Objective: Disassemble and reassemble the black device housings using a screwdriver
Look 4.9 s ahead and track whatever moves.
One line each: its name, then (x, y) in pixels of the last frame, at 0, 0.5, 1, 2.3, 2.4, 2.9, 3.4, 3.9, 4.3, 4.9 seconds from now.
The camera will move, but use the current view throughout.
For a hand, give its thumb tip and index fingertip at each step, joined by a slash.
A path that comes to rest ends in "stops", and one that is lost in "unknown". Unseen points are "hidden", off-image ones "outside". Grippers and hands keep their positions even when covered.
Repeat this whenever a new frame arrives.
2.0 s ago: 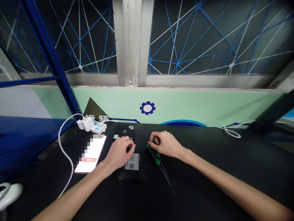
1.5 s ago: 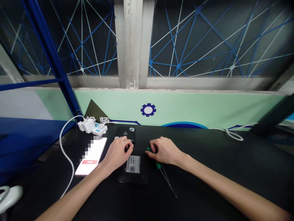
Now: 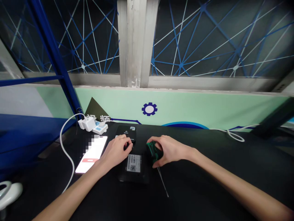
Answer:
green and black screwdriver: (156, 160) (152, 150) (155, 134) (148, 131) (148, 131) (149, 130) (149, 132) (148, 133) (147, 135) (147, 136)
left hand: (130, 143)/(129, 149) (131, 145)/(130, 150) (133, 149)/(134, 152) (133, 154)/(136, 151) stops
right hand: (154, 168)/(149, 147) (150, 152)/(148, 135) (155, 131)/(161, 123) (145, 130)/(150, 116) (146, 131)/(149, 118) (147, 132)/(145, 132) (147, 130)/(145, 133) (146, 130)/(145, 129) (145, 131)/(144, 127) (143, 134)/(144, 132)

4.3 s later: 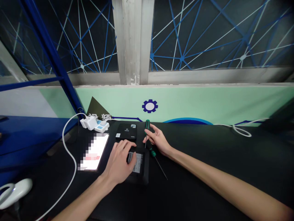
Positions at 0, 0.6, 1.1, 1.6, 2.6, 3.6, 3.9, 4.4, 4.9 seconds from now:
green and black screwdriver: (147, 133) (146, 133) (146, 133) (148, 131) (154, 143) (161, 158) (162, 162) stops
left hand: (133, 152)/(137, 148) (133, 151)/(137, 148) (133, 151)/(137, 149) (134, 151)/(136, 149) (134, 150)/(136, 148) (134, 149)/(136, 148) (135, 149)/(137, 147) (126, 142)/(130, 142) (123, 142)/(129, 143)
right hand: (144, 129)/(145, 124) (143, 132)/(144, 129) (143, 133)/(146, 128) (146, 130)/(149, 126) (145, 132)/(143, 136) (149, 143)/(148, 143) (150, 143)/(150, 143) (147, 144)/(146, 141) (141, 180)/(134, 149)

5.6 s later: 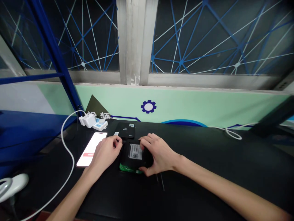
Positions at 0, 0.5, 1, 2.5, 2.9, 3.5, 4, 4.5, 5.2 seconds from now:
black housing cover with white label: (136, 154) (138, 137) (129, 131) stops
green circuit board: (130, 168) (130, 168) (130, 168) (128, 159) (129, 158) (132, 160) (133, 159) (144, 150) (150, 141)
left hand: (120, 141)/(122, 144) (121, 151)/(119, 157) (119, 153)/(117, 161) (119, 153)/(117, 161) (119, 153)/(118, 160) (119, 153)/(117, 161) (118, 153)/(118, 159) (119, 152)/(117, 159) (121, 152)/(117, 161)
right hand: (142, 169)/(143, 152) (140, 148)/(150, 141) (128, 139)/(138, 136) (144, 155)/(143, 155) (143, 154)/(143, 154) (143, 156)/(143, 155) (143, 156)/(142, 154) (145, 148)/(147, 149) (149, 143)/(149, 143)

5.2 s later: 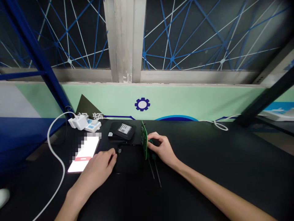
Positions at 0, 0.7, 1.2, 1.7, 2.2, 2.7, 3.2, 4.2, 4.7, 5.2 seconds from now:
green circuit board: (145, 141) (140, 145) (137, 149) (136, 151) (136, 151) (133, 154) (130, 157) (129, 159) stops
left hand: (116, 153)/(112, 163) (114, 154)/(113, 162) (114, 155)/(113, 161) (114, 154)/(114, 160) (114, 153)/(115, 159) (115, 153)/(119, 145) (115, 153)/(119, 141) (115, 154)/(120, 142) stops
right hand: (144, 141)/(144, 142) (141, 145)/(142, 147) (140, 148)/(141, 149) (140, 151)/(142, 151) (140, 150)/(141, 151) (139, 152)/(141, 152) (139, 154)/(139, 152) (138, 154)/(138, 154) (139, 152)/(138, 151) (133, 142)/(132, 130)

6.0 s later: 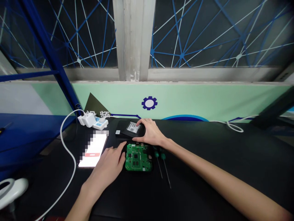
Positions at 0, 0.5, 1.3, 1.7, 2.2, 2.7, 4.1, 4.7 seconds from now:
black housing cover with white label: (133, 130) (142, 145) (138, 157) (139, 157) (138, 157) (139, 158) (139, 158) (139, 161)
left hand: (124, 151)/(127, 142) (123, 151)/(126, 142) (121, 151)/(126, 142) (125, 151)/(126, 141) (123, 153)/(127, 141) (118, 157)/(126, 142) (135, 164)/(126, 142) (134, 168)/(127, 142)
right hand: (133, 139)/(137, 127) (149, 160)/(152, 145) (146, 176)/(146, 156) (145, 176)/(142, 154) (144, 174)/(140, 154) (144, 175)/(141, 156) (146, 172)/(143, 151) (150, 150)/(149, 141)

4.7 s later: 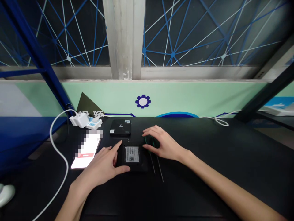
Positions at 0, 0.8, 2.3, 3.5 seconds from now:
green and black screwdriver: (157, 155) (156, 153) (152, 130) (145, 134)
left hand: (128, 166)/(121, 141) (128, 159)/(122, 144) stops
right hand: (144, 147)/(142, 138) (154, 145)/(152, 139) (158, 121)/(156, 126) (150, 128)/(148, 129)

